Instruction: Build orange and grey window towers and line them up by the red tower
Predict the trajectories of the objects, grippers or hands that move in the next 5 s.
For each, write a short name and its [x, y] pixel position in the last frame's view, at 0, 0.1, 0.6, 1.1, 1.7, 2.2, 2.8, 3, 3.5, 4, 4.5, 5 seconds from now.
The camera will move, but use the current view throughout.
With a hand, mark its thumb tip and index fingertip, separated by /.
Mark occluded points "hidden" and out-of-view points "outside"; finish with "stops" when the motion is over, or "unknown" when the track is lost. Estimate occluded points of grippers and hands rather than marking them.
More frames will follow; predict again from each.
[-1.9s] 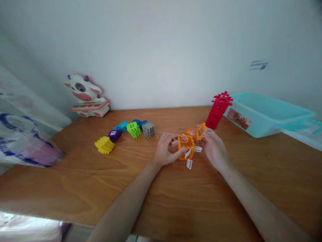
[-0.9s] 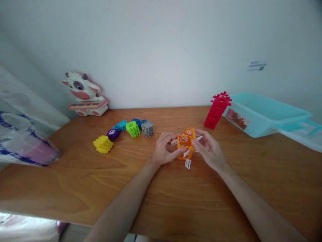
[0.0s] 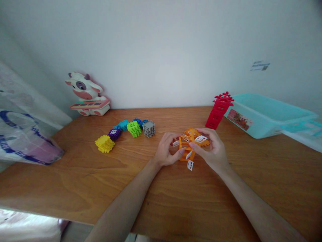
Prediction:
orange panel with white window: [197, 139] [196, 139] [189, 140] [187, 141] [187, 141] [186, 141] [190, 137] [187, 139] [175, 130] [179, 137] [196, 135] [190, 140]
left hand: [183, 149]/[182, 138] [182, 149]/[181, 136] [182, 151]/[181, 134] [182, 150]/[183, 137] [179, 147]/[183, 138] [182, 149]/[182, 137] [183, 148]/[183, 147] [183, 150]/[182, 148] [168, 135]/[171, 134] [181, 144]/[183, 136] [184, 153]/[177, 132] [186, 154]/[182, 140]
right hand: [191, 142]/[197, 130] [189, 144]/[194, 131] [187, 148]/[191, 131] [188, 149]/[188, 132] [190, 148]/[192, 134] [191, 145]/[193, 132] [192, 149]/[200, 141] [188, 154]/[196, 146] [204, 138]/[202, 133] [196, 143]/[191, 139] [203, 134]/[202, 132] [197, 138]/[197, 132]

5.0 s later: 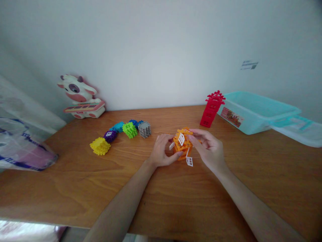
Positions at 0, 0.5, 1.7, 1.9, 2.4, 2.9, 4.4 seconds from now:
left hand: [181, 152]/[177, 139] [180, 151]/[179, 135] [180, 149]/[181, 138] [178, 147]/[181, 140] [179, 147]/[180, 142] [178, 146]/[181, 141] [179, 147]/[184, 139]
right hand: [190, 137]/[190, 131] [191, 136]/[188, 129] [191, 142]/[189, 134] [189, 144]/[188, 133] [190, 144]/[187, 131] [191, 141]/[186, 131] [192, 144]/[184, 131]

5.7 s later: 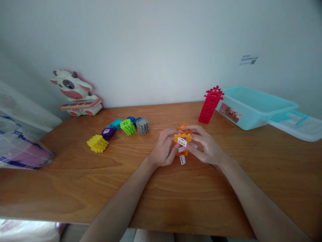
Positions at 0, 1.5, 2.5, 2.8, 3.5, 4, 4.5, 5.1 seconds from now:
orange window tower: [182, 148] [178, 145] [178, 144] [178, 143] [174, 143] [172, 139] stops
orange panel with white window: [183, 139] [178, 138] [175, 138] [174, 137] [168, 131] [170, 124] stops
orange panel with white window: hidden [187, 130] [206, 122] [207, 121] [197, 120] [183, 117] [173, 131] [174, 130]
left hand: [178, 147]/[182, 138] [178, 147]/[175, 130] [182, 149]/[172, 126] [179, 145]/[169, 126] [169, 137]/[168, 127] [164, 129]/[163, 124] [174, 143]/[162, 130] [170, 141]/[167, 136]
right hand: [186, 146]/[180, 137] [187, 135]/[189, 129] [215, 116]/[207, 121] [217, 114]/[207, 120] [194, 121]/[191, 119] [185, 118]/[183, 116] [175, 128]/[176, 130] [177, 128]/[177, 128]

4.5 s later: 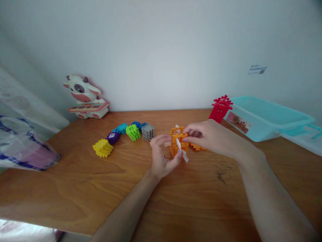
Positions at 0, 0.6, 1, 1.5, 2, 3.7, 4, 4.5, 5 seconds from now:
plain orange panel: hidden hidden hidden hidden hidden [198, 143] [197, 142] [196, 135] [196, 131]
left hand: [181, 153]/[170, 140] [177, 151]/[175, 146] [180, 157]/[175, 140] [177, 149]/[179, 141] [175, 147]/[176, 144] [175, 148]/[174, 145] [179, 152]/[166, 133] [180, 152]/[170, 135] [176, 149]/[172, 135]
right hand: [184, 138]/[184, 140] [186, 139]/[185, 138] [185, 139]/[185, 141] [184, 141]/[184, 143] [185, 143]/[190, 147] [205, 135]/[204, 133] [197, 149]/[197, 140] [199, 136]/[200, 137] [196, 132]/[190, 123]

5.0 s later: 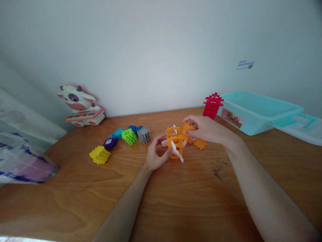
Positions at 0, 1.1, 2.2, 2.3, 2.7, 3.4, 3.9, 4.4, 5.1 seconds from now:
orange panel with white window: [173, 132] [166, 139] [165, 137] [166, 138] [166, 138] [166, 139] [165, 139] stops
orange panel with white window: [176, 143] [177, 135] hidden hidden hidden hidden hidden hidden [180, 142]
plain orange panel: [189, 130] [187, 122] [173, 142] [174, 142] [174, 142] [173, 141] [173, 141] [172, 141] [168, 145]
right hand: [188, 131]/[183, 123] [186, 124]/[182, 120] [173, 140]/[168, 143] [173, 141]/[168, 143] [174, 141]/[171, 142] [173, 142]/[169, 142] [173, 142]/[168, 143] [171, 143]/[167, 141] [176, 146]/[167, 139]

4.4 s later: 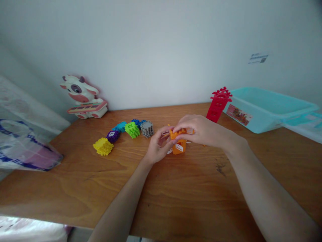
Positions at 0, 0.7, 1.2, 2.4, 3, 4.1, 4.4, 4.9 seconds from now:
orange panel with white window: [170, 132] [168, 132] [168, 132] [170, 133] [171, 132] [175, 131] [175, 130] [176, 127]
orange panel with white window: hidden [186, 137] [183, 139] [183, 141] [183, 141] [178, 143] [178, 142] [175, 139]
plain orange panel: [178, 135] [172, 139] [172, 141] [172, 142] [172, 143] [170, 137] [170, 137] [170, 133]
orange panel with white window: hidden hidden hidden hidden hidden [191, 131] [194, 131] [203, 128]
left hand: [175, 142]/[172, 129] [178, 149]/[168, 129] [177, 149]/[168, 123] [178, 150]/[173, 128] [178, 151]/[171, 125] [175, 152]/[171, 130] [175, 150]/[172, 134] [173, 146]/[171, 133]
right hand: [177, 137]/[172, 135] [182, 140]/[172, 132] [187, 139]/[176, 136] [183, 144]/[177, 143] [185, 143]/[176, 141] [185, 138]/[183, 132] [189, 135]/[189, 132] [205, 129]/[198, 124]

